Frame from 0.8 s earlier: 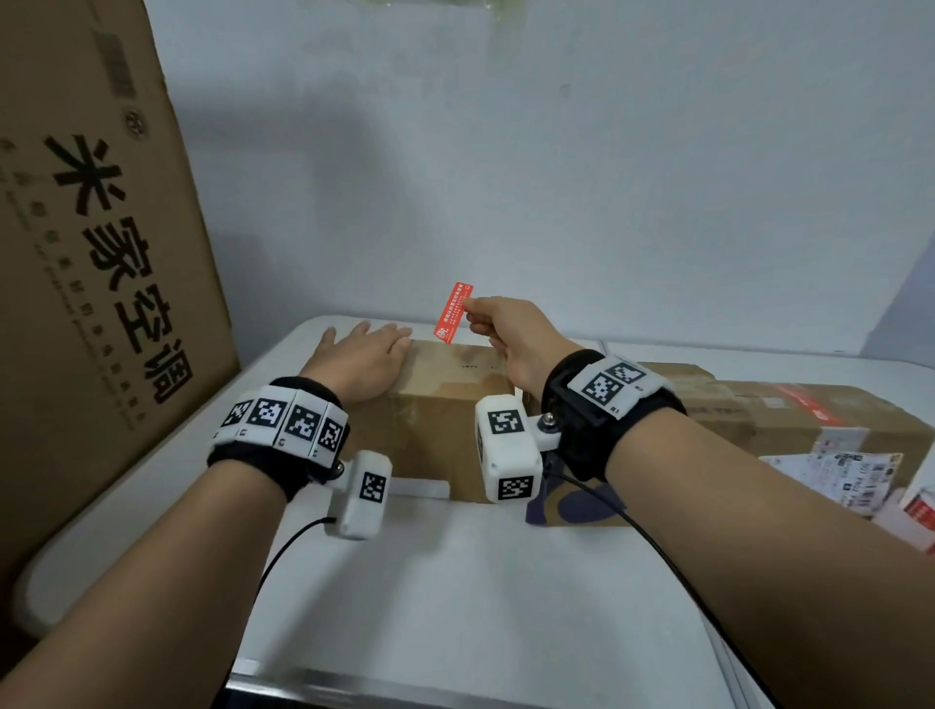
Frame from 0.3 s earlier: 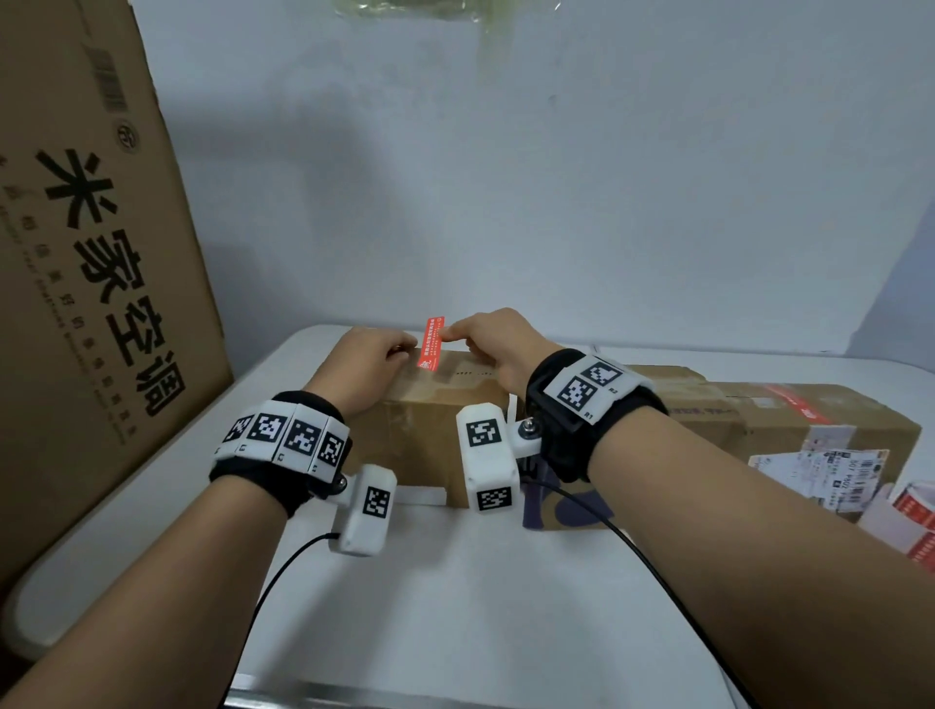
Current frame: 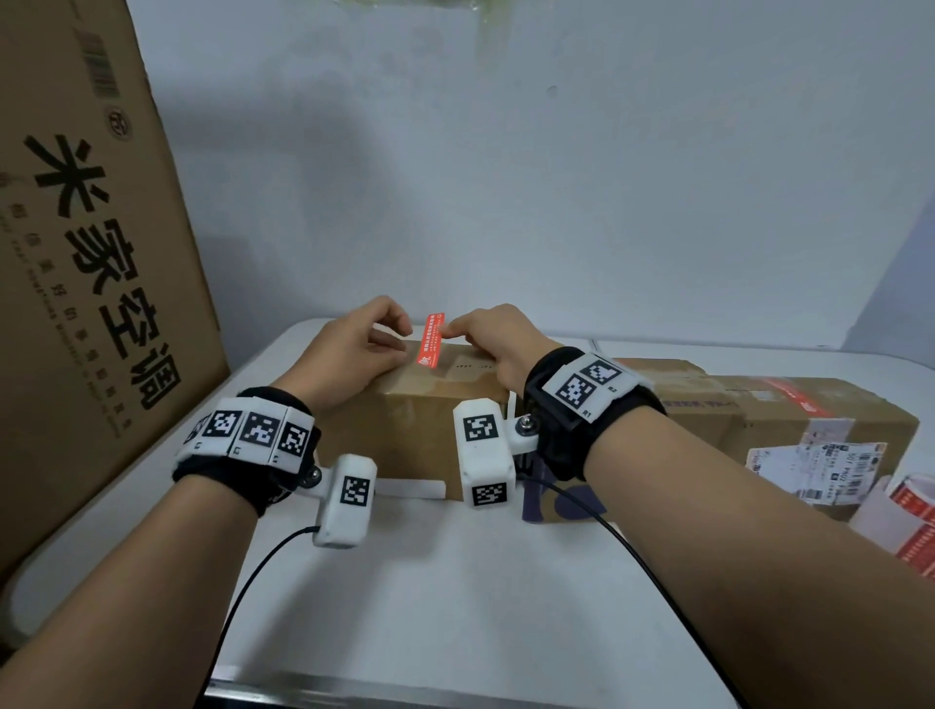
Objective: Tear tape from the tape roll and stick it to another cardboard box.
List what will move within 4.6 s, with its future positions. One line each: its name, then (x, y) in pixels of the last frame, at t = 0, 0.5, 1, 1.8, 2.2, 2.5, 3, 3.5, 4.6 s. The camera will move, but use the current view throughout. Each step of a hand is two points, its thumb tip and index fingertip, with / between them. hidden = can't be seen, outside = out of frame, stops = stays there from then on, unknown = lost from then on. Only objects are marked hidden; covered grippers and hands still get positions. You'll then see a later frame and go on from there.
red tape strip: (431, 339) (431, 338) (432, 353) (430, 365) stops
left hand: (407, 351)/(408, 334) (418, 357)/(418, 350) (417, 370)/(419, 364) (396, 374)/(427, 378) (397, 368)/(425, 369) (406, 357)/(433, 356) (409, 352)/(423, 340) (403, 355)/(417, 344) (428, 381)/(426, 356)
right hand: (438, 334)/(454, 332) (436, 343)/(449, 346) (415, 352)/(441, 359) (433, 354)/(459, 350) (444, 345)/(458, 343) (444, 345)/(460, 341) (448, 343)/(457, 338) (428, 366)/(444, 358) (454, 373)/(451, 367)

